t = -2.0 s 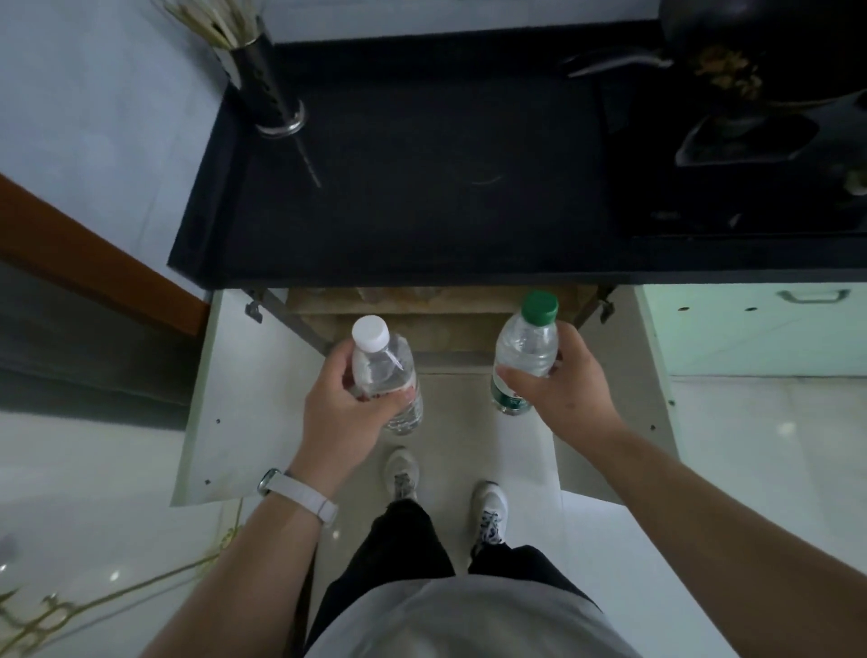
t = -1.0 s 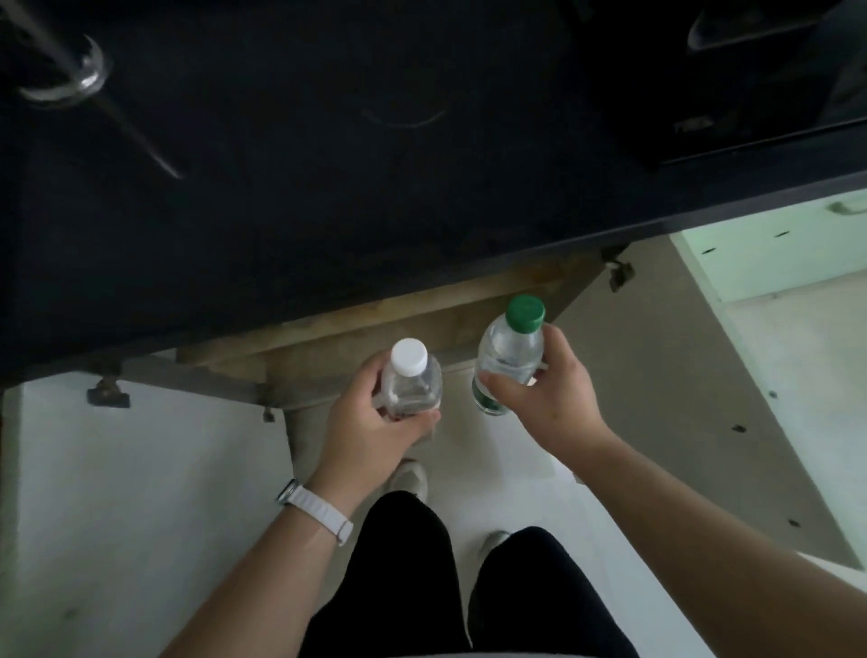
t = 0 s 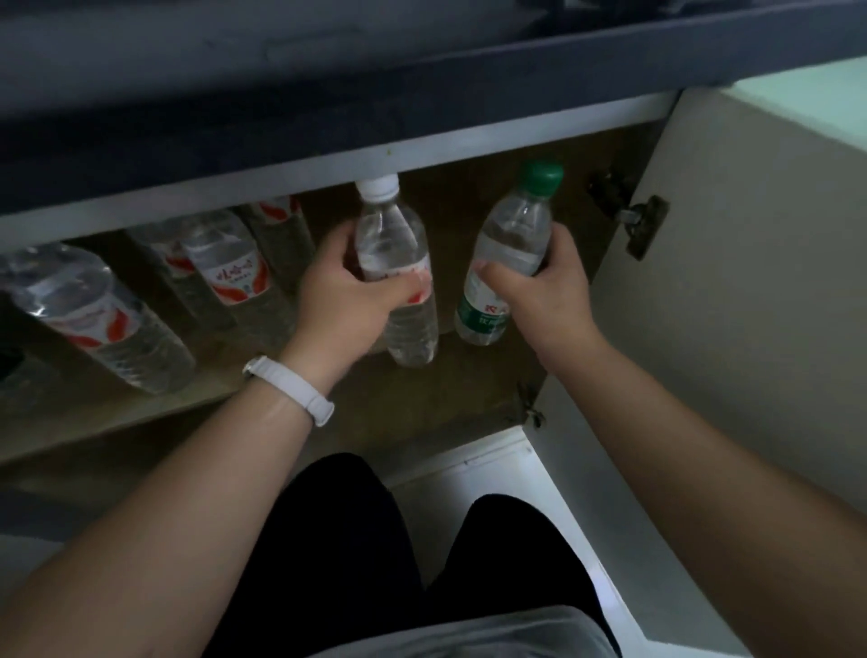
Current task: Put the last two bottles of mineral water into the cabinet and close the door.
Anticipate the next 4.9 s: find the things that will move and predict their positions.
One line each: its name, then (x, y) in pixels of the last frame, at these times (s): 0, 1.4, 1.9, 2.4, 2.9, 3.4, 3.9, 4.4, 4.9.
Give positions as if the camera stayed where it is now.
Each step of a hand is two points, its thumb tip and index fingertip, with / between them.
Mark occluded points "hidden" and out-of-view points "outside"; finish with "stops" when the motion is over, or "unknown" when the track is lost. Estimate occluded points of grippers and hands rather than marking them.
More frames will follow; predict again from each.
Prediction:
white-capped red-label water bottle: (397, 271) (425, 221) (435, 199) stops
green-capped water bottle: (505, 258) (498, 211) (497, 200) stops
red-label water bottle: (237, 278) (237, 278) (237, 278) (237, 278) (237, 278) (236, 266) (245, 267) (300, 233) (307, 223)
red-label water bottle: (282, 231) (282, 231) (282, 231) (282, 231) (282, 231) (280, 210) (317, 223) (378, 220) (376, 213)
left hand: (423, 275)/(391, 224) (455, 240)/(416, 212) (460, 223)/(423, 195) (391, 301)/(364, 267) (276, 325)/(210, 293) (287, 299)/(212, 278) (287, 295)/(230, 273) (334, 260)/(288, 236) (339, 253)/(293, 226)
right hand: (480, 263)/(513, 227) (475, 243)/(503, 215) (476, 235)/(505, 206) (453, 267)/(474, 241) (315, 291)/(330, 250) (292, 258)/(309, 220) (309, 271)/(337, 221) (353, 269)/(394, 221) (356, 263)/(389, 222)

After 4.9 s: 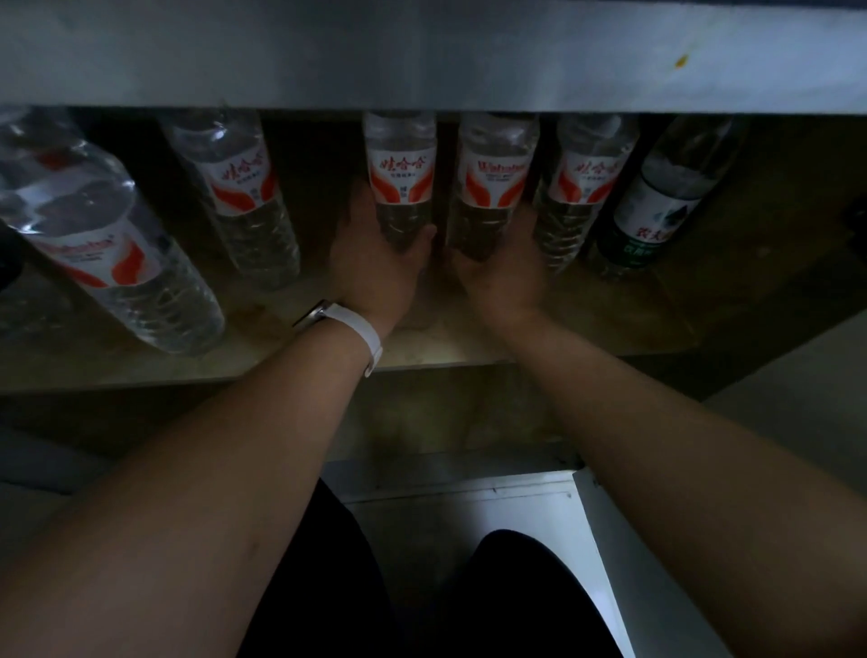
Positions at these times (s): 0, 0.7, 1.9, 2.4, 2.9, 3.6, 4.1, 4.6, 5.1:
red-label water bottle: (401, 176) (382, 186) stops
red-label water bottle: (492, 183) (475, 200) stops
red-label water bottle: (241, 194) (241, 194) (244, 191) (299, 182) (299, 170) (262, 193) stops
red-label water bottle: (111, 251) (111, 251) (123, 218) (184, 174) (184, 162) (141, 189) stops
red-label water bottle: outside outside outside outside outside outside outside (45, 171) (74, 168)
left hand: (431, 225)/(380, 177) (415, 267)/(371, 205) (188, 276)/(111, 244) (238, 218)/(184, 188) (244, 214)/(185, 177) (139, 282)/(81, 245) (13, 283)/outside (14, 258)/outside (37, 234)/outside
right hand: (447, 243)/(501, 199) (470, 248)/(508, 203) (231, 237)/(285, 189) (277, 226)/(345, 175) (275, 221)/(341, 179) (246, 251)/(313, 203) (41, 272)/(99, 182) (75, 241)/(129, 192) (95, 243)/(146, 198)

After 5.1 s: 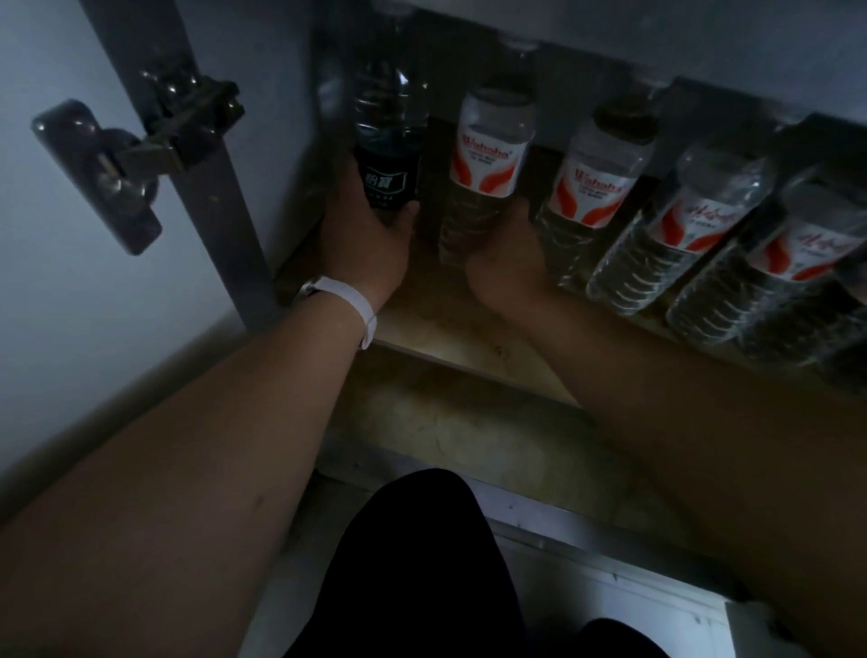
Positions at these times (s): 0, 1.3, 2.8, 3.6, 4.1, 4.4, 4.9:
red-label water bottle: (488, 160) (554, 217) hidden hidden hidden hidden hidden
dark-green-label water bottle: (389, 133) (476, 182) hidden hidden hidden hidden hidden
pale green cabinet door: (88, 312) (88, 312) outside hidden hidden (768, 148) outside
left hand: (413, 203)/(365, 148) (603, 488)/(575, 411) unknown
right hand: (449, 224)/(492, 196) (692, 517)/(681, 462) unknown

